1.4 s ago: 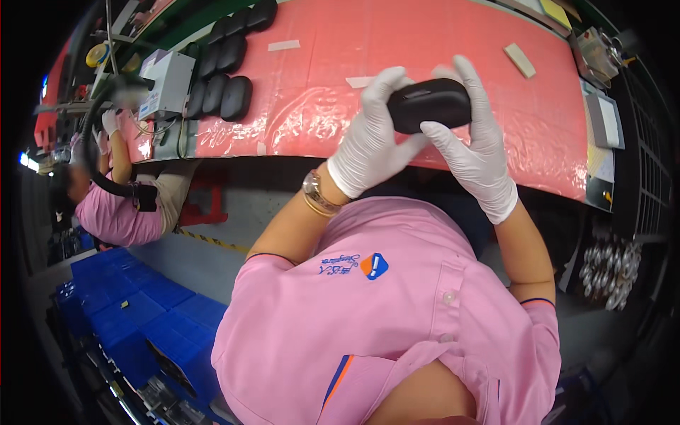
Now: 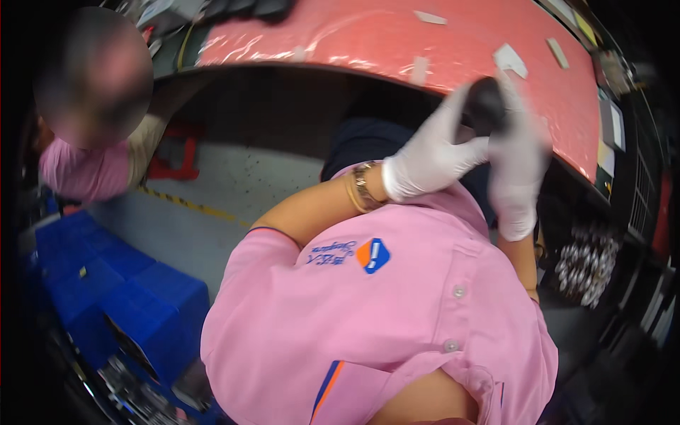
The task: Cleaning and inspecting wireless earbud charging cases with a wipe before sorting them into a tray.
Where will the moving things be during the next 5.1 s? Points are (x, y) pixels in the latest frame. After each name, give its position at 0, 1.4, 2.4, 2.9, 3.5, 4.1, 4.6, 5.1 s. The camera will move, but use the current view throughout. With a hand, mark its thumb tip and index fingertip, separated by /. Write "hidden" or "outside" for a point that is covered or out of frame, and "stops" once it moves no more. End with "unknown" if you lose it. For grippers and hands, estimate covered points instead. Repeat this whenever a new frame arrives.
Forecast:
black earbud charging case: (484, 106) (487, 47) (476, 41) (491, 45) (473, 43) (476, 48) (251, 115) (158, 144)
left hand: (497, 150)/(490, 88) (454, 3)/(488, 34) (459, 19)/(469, 28) (483, 41)/(475, 32) (438, 4)/(477, 32) (445, 12)/(477, 35) (215, 93)/(263, 91) (164, 126)/(156, 133)
right hand: (520, 132)/(516, 87) (491, 94)/(498, 81) (487, 90)/(496, 76) (483, 90)/(484, 88) (480, 94)/(496, 72) (489, 91)/(487, 79) (483, 124)/(481, 100) (508, 124)/(506, 94)

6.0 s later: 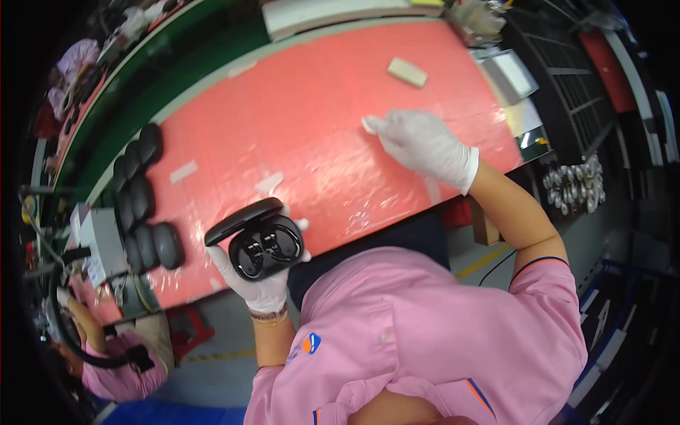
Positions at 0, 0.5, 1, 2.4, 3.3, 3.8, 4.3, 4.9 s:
black earbud charging case: (261, 241) (320, 199) (322, 190) (331, 195) (322, 192) (313, 190) (314, 186) (347, 210)
white cleaning wipe: (371, 124) (496, 6) (437, 24) (331, 212) (318, 238) (341, 203) (350, 195) (366, 171)
left hand: (201, 250)/(259, 203) (271, 199)/(313, 169) (261, 187)/(323, 158) (265, 209)/(328, 169) (253, 211)/(322, 160) (241, 208)/(319, 160) (246, 195)/(317, 156) (304, 189)/(356, 189)
right hand: (386, 126)/(380, 116) (502, 10)/(494, 4) (459, 62)/(439, 44) (370, 226)/(330, 210) (359, 249)/(323, 230) (371, 215)/(338, 201) (380, 200)/(352, 181) (399, 173)/(362, 168)

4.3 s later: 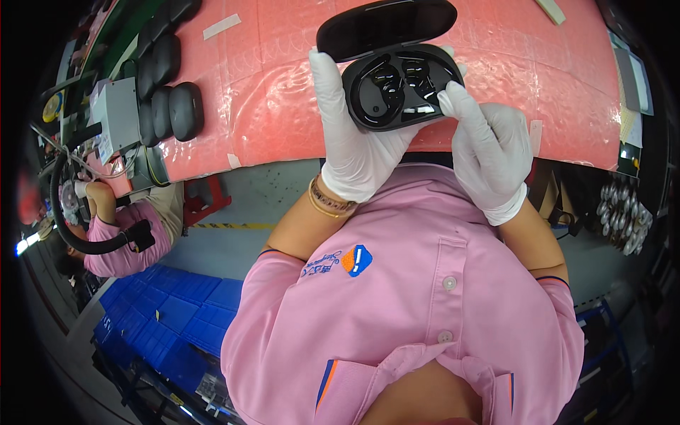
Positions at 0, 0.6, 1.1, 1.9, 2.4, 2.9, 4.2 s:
black earbud charging case: (397, 70) (430, 116) (434, 126) (429, 114) (415, 97) (417, 82) (400, 71)
white cleaning wipe: (446, 99) (473, 77) (467, 72) (481, 67) (514, 55) (442, 53) (464, 45)
left hand: (296, 55)/(410, 37) (382, 70)/(448, 95) (383, 80)/(457, 116) (379, 77)/(450, 105) (359, 49)/(422, 44) (383, 50)/(420, 49) (375, 49)/(421, 39)
right hand: (471, 121)/(452, 83) (504, 101)/(467, 74) (490, 91)/(466, 87) (509, 92)/(484, 57) (522, 84)/(513, 47) (459, 109)/(430, 71) (478, 72)/(463, 31)

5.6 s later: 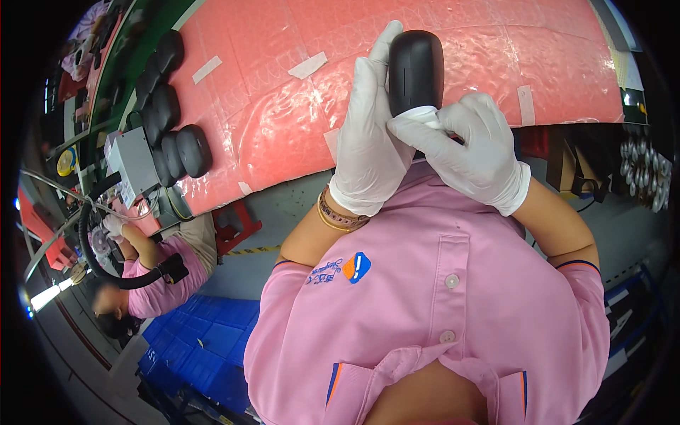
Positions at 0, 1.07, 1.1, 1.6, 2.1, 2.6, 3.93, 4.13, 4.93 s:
black earbud charging case: (415, 72) (387, 82) (386, 83) (372, 72) (387, 87) (437, 105) (561, 29) (578, 20) (578, 20)
black earbud charging case: (193, 151) (193, 151) (193, 151) (193, 151) (193, 151) (193, 151) outside (452, 39) (403, 107)
white cleaning wipe: (416, 117) (397, 146) (402, 143) (394, 108) (431, 81) (433, 41) (426, 44) stops
left hand: (350, 57)/(395, 31) (318, 65)/(408, 53) (320, 64)/(409, 53) (321, 75)/(396, 50) (409, 103)/(338, 51) (424, 135)/(389, 71) (400, 111)/(283, 46) (417, 129)/(291, 42) (425, 183)/(384, 73)
right hand: (428, 140)/(401, 126) (425, 155)/(386, 139) (434, 148)/(394, 131) (415, 130)/(387, 96) (438, 96)/(428, 40) (433, 118)/(408, 55) (509, 75)/outside (540, 46)/(536, 3) (434, 149)/(391, 45)

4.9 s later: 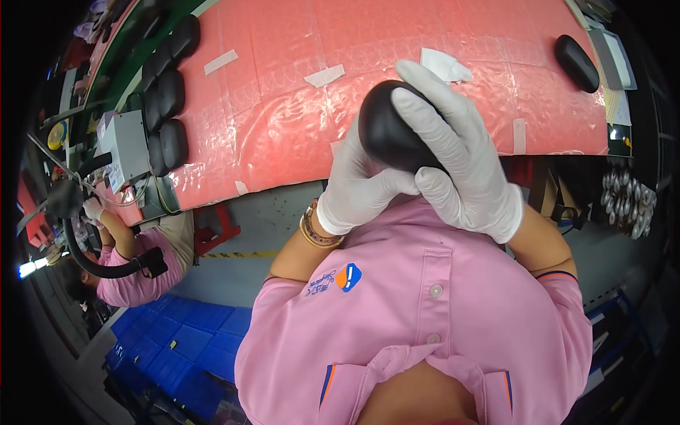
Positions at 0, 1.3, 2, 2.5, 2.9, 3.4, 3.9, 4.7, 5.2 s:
black earbud charging case: (402, 126) (406, 135) (292, 207) (233, 236) (227, 249) (256, 235) (423, 106) (425, 124) (407, 144)
black earbud charging case: (116, 58) (116, 58) (116, 58) (116, 58) (174, 6) (223, 21) stops
left hand: (423, 197)/(396, 93) (291, 120)/(414, 120) (210, 234)/(268, 184) (209, 233)/(209, 231) (198, 246)/(204, 234) (183, 233)/(218, 185) (420, 139)/(425, 112) (441, 161)/(413, 101) (317, 92)/(437, 112)
right hand: (443, 165)/(412, 70) (418, 144)/(426, 97) (437, 136)/(426, 124) outside outside (241, 43)/(212, 18) (466, 65)/(435, 63) (435, 142)/(425, 87) (463, 68)/(429, 73)

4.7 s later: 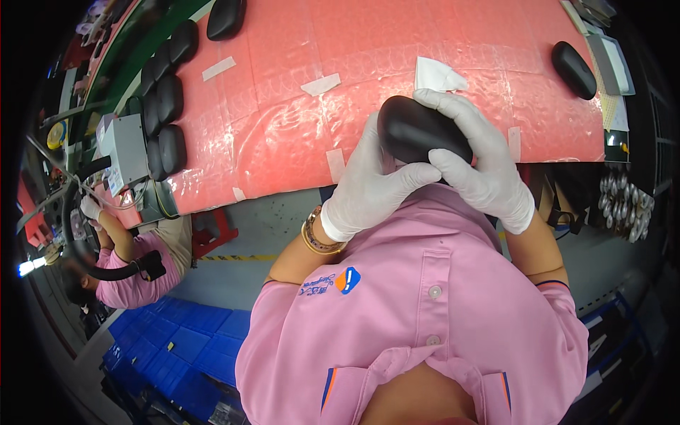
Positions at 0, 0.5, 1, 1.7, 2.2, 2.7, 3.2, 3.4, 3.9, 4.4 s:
black earbud charging case: (423, 132) (406, 146) (354, 107) (361, 114) (384, 112) (379, 112) (380, 114) (382, 117) (387, 119) (381, 111)
white cleaning wipe: (438, 75) (432, 77) (453, 47) hidden (372, 120) (426, 110) (407, 127) (408, 129) (389, 136) (394, 109)
left hand: (438, 171)/(411, 109) (316, 101)/(436, 122) (282, 98)/(370, 77) (295, 87)/(384, 73) (306, 101)/(388, 90) (297, 101)/(384, 75) (293, 105)/(392, 81) (300, 109)/(390, 86) (300, 120)/(390, 85) (322, 126)/(378, 75)
right hand: (432, 152)/(424, 96) (462, 80)/(428, 83) (480, 57)/(473, 33) unknown

